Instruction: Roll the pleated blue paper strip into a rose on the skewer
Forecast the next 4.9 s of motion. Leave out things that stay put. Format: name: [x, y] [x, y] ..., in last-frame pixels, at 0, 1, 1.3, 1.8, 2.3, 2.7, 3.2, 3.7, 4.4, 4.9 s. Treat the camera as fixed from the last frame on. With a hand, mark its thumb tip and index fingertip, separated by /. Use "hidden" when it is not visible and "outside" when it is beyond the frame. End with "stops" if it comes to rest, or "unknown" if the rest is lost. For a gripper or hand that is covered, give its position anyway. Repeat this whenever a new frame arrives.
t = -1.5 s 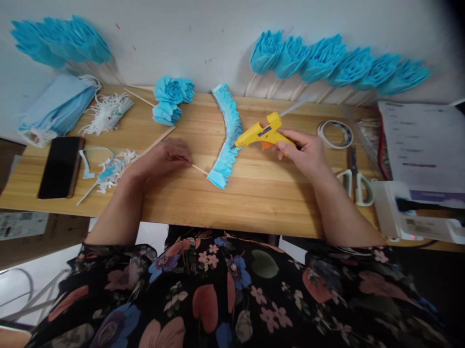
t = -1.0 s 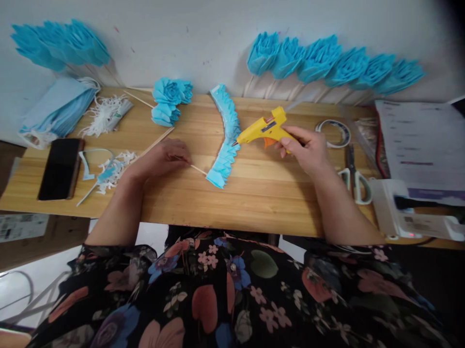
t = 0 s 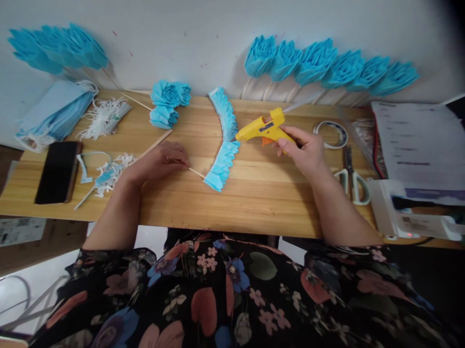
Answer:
yellow hot glue gun: [264, 128] [256, 134] [253, 134] [262, 129] [258, 134] [258, 133] [258, 134] [258, 134] [258, 134] [257, 144]
right hand: [273, 138]/[269, 130] [263, 143]/[260, 136] [260, 145]/[256, 137] [271, 137]/[266, 131] [266, 143]/[262, 134] [266, 144]/[263, 134] [266, 144]/[262, 136] [266, 144]/[263, 135] [266, 144]/[263, 135] [269, 150]/[261, 141]

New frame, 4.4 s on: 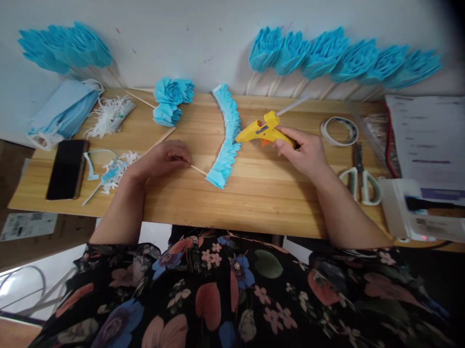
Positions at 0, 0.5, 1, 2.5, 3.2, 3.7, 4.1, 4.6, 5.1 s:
yellow hot glue gun: [262, 130] [261, 141] [250, 152] [258, 143] [249, 151] [248, 151] [249, 151] [257, 144] [252, 148]
right hand: [271, 141]/[267, 132] [273, 147]/[266, 138] [260, 160]/[257, 151] [269, 151]/[261, 143] [260, 158]/[255, 151] [258, 160]/[253, 152] [261, 158]/[255, 149] [267, 153]/[259, 145] [262, 156]/[255, 148]

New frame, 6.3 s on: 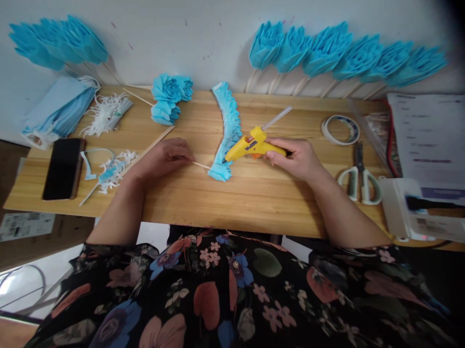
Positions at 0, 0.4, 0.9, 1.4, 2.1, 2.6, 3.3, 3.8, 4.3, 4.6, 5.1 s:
yellow hot glue gun: [251, 146] [251, 147] [250, 144] [258, 133] [246, 141] [248, 141] [257, 133] stops
right hand: [260, 154]/[257, 148] [261, 156]/[255, 145] [261, 153]/[254, 145] [264, 143]/[262, 136] [251, 152]/[252, 143] [254, 147]/[252, 141] [264, 142]/[260, 135] stops

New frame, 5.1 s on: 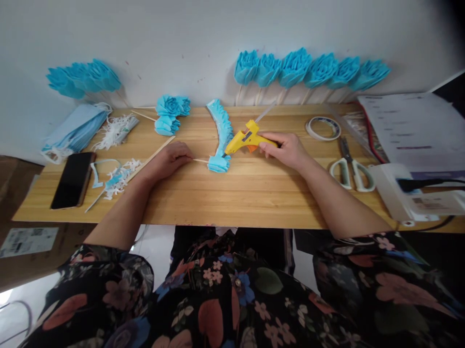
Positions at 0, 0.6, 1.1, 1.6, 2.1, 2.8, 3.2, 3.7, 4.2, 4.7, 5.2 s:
yellow hot glue gun: [247, 137] [247, 138] [250, 134] [246, 138] [251, 131] [245, 137] [246, 136] [250, 129] [248, 133] [252, 128] [246, 136]
right hand: [255, 145]/[251, 140] [256, 145]/[251, 140] [257, 142]/[254, 138] [255, 146]/[251, 141] [257, 138]/[254, 139] [253, 145]/[250, 141] [254, 144]/[249, 138] [256, 138]/[252, 135] [255, 142]/[252, 138] [256, 136]/[252, 135] [255, 144]/[251, 139]

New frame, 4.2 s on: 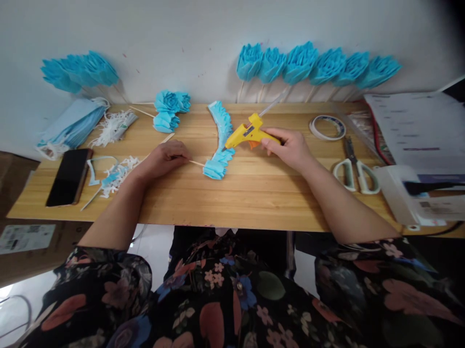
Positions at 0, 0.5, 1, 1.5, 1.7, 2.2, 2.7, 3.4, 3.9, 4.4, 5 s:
yellow hot glue gun: [249, 131] [253, 126] [248, 134] [251, 130] [255, 126] [250, 131] [255, 126] [259, 129] [261, 128] [257, 131] [258, 131]
right hand: [256, 140]/[253, 137] [258, 134]/[254, 133] [256, 143]/[252, 138] [258, 138]/[253, 136] [261, 133]/[256, 131] [256, 141]/[255, 137] [262, 134]/[259, 132] [265, 135]/[264, 134] stops

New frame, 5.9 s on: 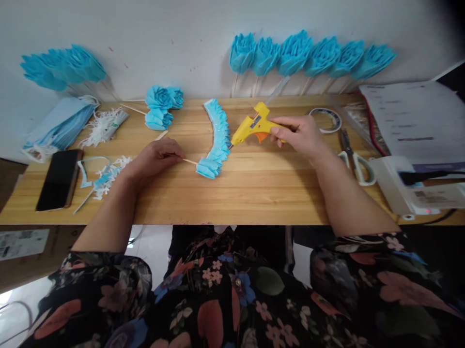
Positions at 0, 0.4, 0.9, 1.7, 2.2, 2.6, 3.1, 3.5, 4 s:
yellow hot glue gun: [256, 124] [249, 131] [249, 132] [254, 127] [255, 127] [253, 126] [258, 123] [253, 127] [257, 123]
right hand: [264, 132]/[261, 128] [259, 138]/[255, 133] [260, 138]/[256, 134] [263, 132]/[259, 132] [261, 131]/[267, 136] [258, 131]/[264, 136] [264, 126]/[267, 133] [260, 132]/[262, 136] [264, 128]/[267, 135]

